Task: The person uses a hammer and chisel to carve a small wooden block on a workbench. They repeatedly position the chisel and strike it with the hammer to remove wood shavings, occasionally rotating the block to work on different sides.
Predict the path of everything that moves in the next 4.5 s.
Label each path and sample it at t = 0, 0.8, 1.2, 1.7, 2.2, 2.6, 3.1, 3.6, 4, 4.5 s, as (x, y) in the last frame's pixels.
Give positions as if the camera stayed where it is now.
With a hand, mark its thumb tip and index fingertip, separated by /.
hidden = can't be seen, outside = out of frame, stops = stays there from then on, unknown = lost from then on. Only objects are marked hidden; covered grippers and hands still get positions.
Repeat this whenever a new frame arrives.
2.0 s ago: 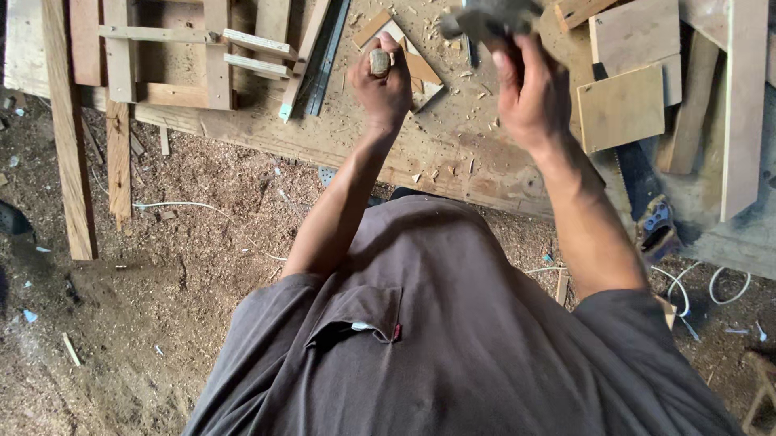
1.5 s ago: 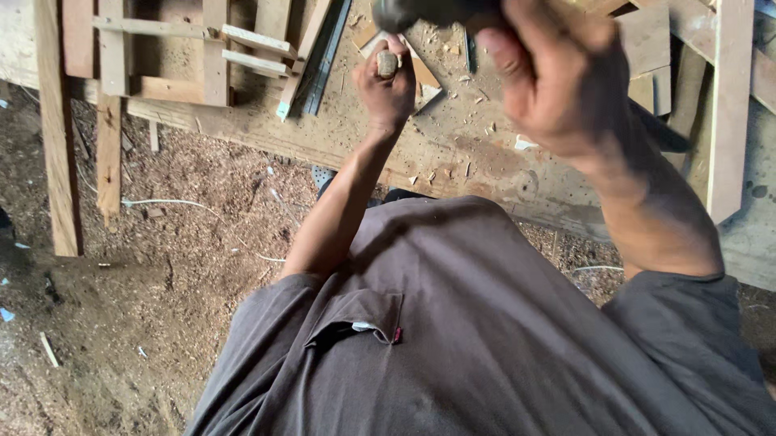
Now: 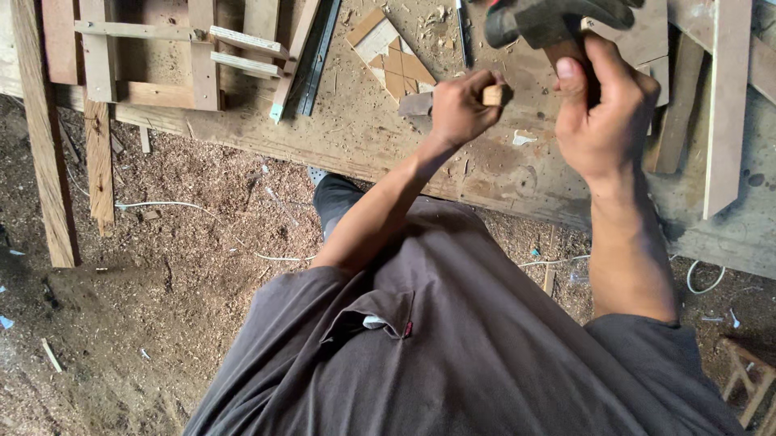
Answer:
claw hammer with dark wooden handle: (570, 61) (598, 93) (556, 104) (500, 98) (493, 84) stops
chisel with wooden handle: (446, 102) (463, 112) (445, 125) (450, 114) (470, 96) (458, 103) (481, 103) (483, 78) (472, 70) (434, 47)
small carved wooden block with diamond pattern: (392, 58) (392, 58) (392, 58) (392, 58) (392, 58) (391, 42) (402, 74) (389, 96) (381, 120) (381, 120)
left hand: (504, 78)/(494, 93) (524, 122)/(518, 115) (505, 153)/(492, 148) (463, 172)/(473, 167) (399, 121)/(403, 89) (392, 108)/(386, 84) (411, 109)/(392, 52) (405, 123)/(358, 91) (410, 73)/(397, 47) (439, 26)/(441, 5)
right hand: (571, 59)/(568, 49) (607, 84)/(598, 84) (553, 101)/(562, 88) (495, 89)/(501, 83) (455, 96)/(456, 107) (448, 114)/(460, 108) (512, 81)/(465, 93) (472, 76)/(479, 73) (459, 49)/(471, 71) (433, 44)/(431, 47)

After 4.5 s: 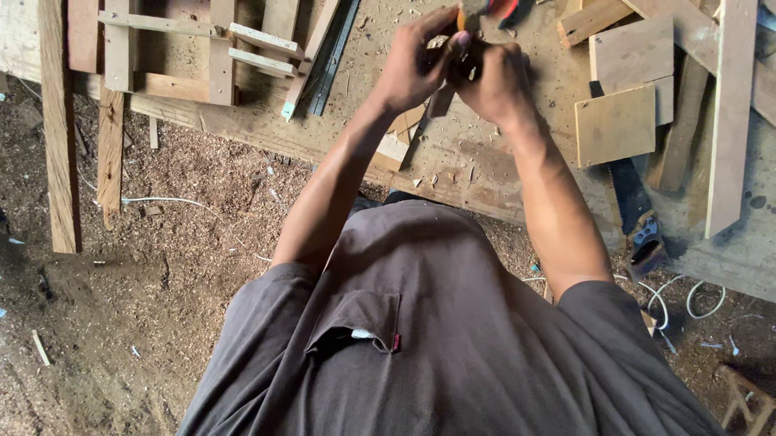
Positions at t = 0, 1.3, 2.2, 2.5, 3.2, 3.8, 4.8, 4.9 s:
claw hammer with dark wooden handle: (530, 93) (530, 93) (530, 93) (530, 93) (530, 93) (525, 100) (496, 59) (489, 49)
chisel with wooden handle: (456, 58) (449, 54) (456, 39) (457, 39) (442, 36) (441, 27) (448, 34) (448, 36)
left hand: (463, 38)/(466, 18) (465, 41)/(458, 8) (488, 17)/(486, 15) (492, 17)/(485, 21) (466, 22)/(466, 40) (463, 13)/(453, 35) (472, 32)/(463, 45) (473, 35)/(463, 38)
right hand: (455, 55)/(453, 58) (455, 57)/(454, 61) (448, 69)/(452, 68) (448, 70)/(452, 67) (480, 98)/(492, 83) (514, 104)/(533, 99) (549, 12)/(558, 17) (527, 37)/(538, 28)

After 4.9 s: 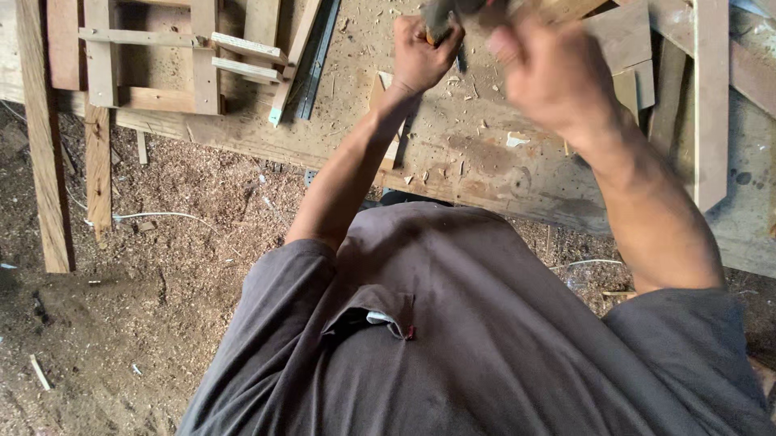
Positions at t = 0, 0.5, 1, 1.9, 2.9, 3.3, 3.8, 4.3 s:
claw hammer with dark wooden handle: (487, 17) (527, 36) (542, 62) (523, 89) (462, 147) (472, 122) (485, 43) (487, 23)
chisel with wooden handle: (430, 36) (427, 34) (386, 47) (358, 55) (369, 58) (378, 48) (402, 47) (384, 42)
left hand: (454, 34)/(445, 37) (447, 28)/(437, 39) outside (344, 16)/(350, 37) (381, 40)/(377, 61) (397, 40)/(393, 58) (421, 43)/(415, 60) (394, 7)/(392, 29)
right hand: (508, 29)/(518, 21) (507, 28)/(512, 1) (526, 64)/(544, 82) (503, 88)/(516, 107) (448, 143)/(455, 145) (466, 122)/(469, 133) (463, 39)/(473, 10) (475, 24)/(477, 8)

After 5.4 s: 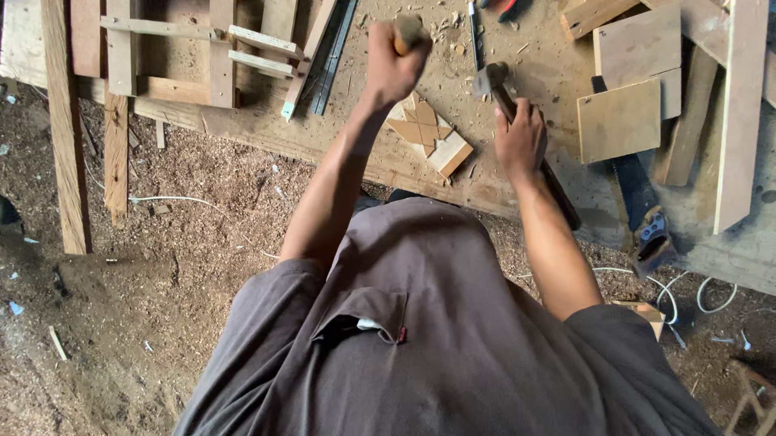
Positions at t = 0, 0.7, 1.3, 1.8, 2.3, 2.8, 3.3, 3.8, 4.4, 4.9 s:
claw hammer with dark wooden handle: (509, 111) (520, 123) stops
chisel with wooden handle: (405, 39) (385, 54) (366, 49) (363, 53) (364, 53) (350, 49) (329, 90) (345, 74) (363, 61) (373, 50)
small carved wooden block with diamond pattern: (427, 131) (405, 140) (387, 131) (392, 128) (394, 128) (394, 126) (397, 126) (395, 124) (397, 124) (395, 118)
left hand: (419, 42)/(419, 53) (408, 38)/(396, 65) (385, 31)/(379, 61) (381, 32)/(376, 58) (383, 38)/(377, 61) (363, 30)/(364, 53) (317, 66)/(321, 79) (344, 56)/(352, 77) (384, 57)/(371, 78) (367, 28)/(379, 58)
right hand: (498, 112)/(511, 110) (412, 105)/(418, 110) (416, 110)/(416, 117) (421, 109)/(420, 112) (419, 107)/(421, 112) (428, 96)/(424, 108) (399, 139)/(421, 117) (403, 138)/(421, 112) stops

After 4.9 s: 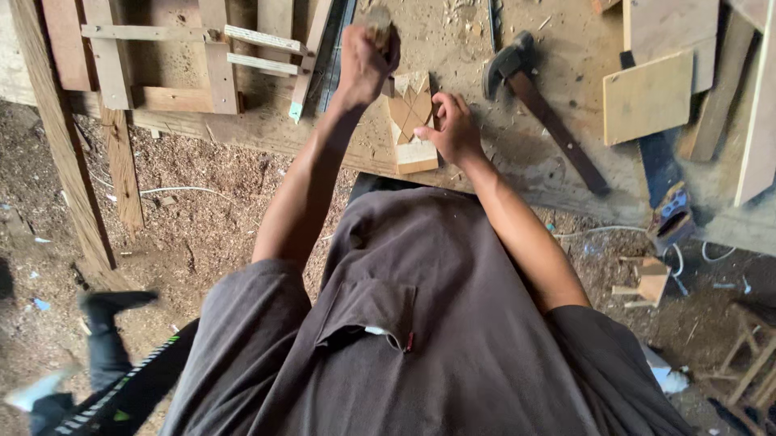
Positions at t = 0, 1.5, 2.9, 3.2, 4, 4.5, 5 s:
claw hammer with dark wooden handle: (542, 109) (542, 109) (542, 109) (542, 109) (566, 22) (523, 56) (520, 40)
chisel with wooden handle: (381, 41) (334, 90) (392, 45) (395, 42) (406, 47) (405, 56) (405, 58)
left hand: (374, 18)/(387, 49) (289, 92)/(336, 94) (383, 58)/(391, 73) (385, 52)/(393, 70) (400, 48)/(393, 38) (389, 44)/(400, 55) (385, 48)/(396, 52)
right hand: (418, 134)/(436, 102) (419, 130)/(435, 102) (420, 126)/(435, 99) (488, 92)/(498, 72) (559, 30)/(557, 33) (517, 62)/(528, 43) (522, 41)/(525, 22)

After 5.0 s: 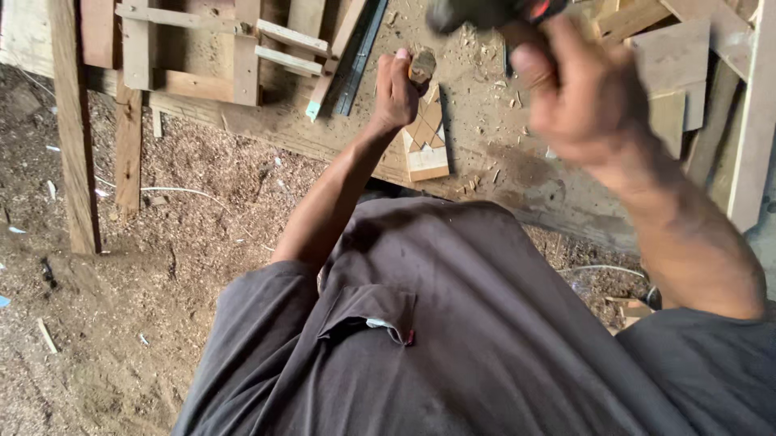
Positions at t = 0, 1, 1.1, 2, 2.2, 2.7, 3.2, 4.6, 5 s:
claw hammer with dark wooden handle: (533, 42) (489, 87) (502, 75) (444, 77) (445, 78) (455, 76) stops
chisel with wooden handle: (421, 69) (425, 83) (422, 77) (341, 59) (344, 61) (348, 65) (366, 39) (400, 36) (405, 36)
small carved wooden block with diamond pattern: (426, 133) (426, 133) (426, 133) (421, 125) (422, 124) (403, 114) (403, 105) (408, 106) (410, 106)
left hand: (404, 57)/(413, 63) (412, 57)/(431, 62) (405, 50)/(427, 65) (290, 33)/(338, 27) (311, 40)/(344, 21) (338, 35)/(347, 33) (368, 26)/(375, 19) (408, 43)/(411, 44) (412, 45)/(414, 48)
right hand: (535, 44)/(538, 29) (484, 86)/(497, 79) (485, 81)/(498, 85) (425, 96)/(442, 79) (427, 95)/(444, 80) (432, 90)/(449, 84) (433, 89)/(449, 91) stops

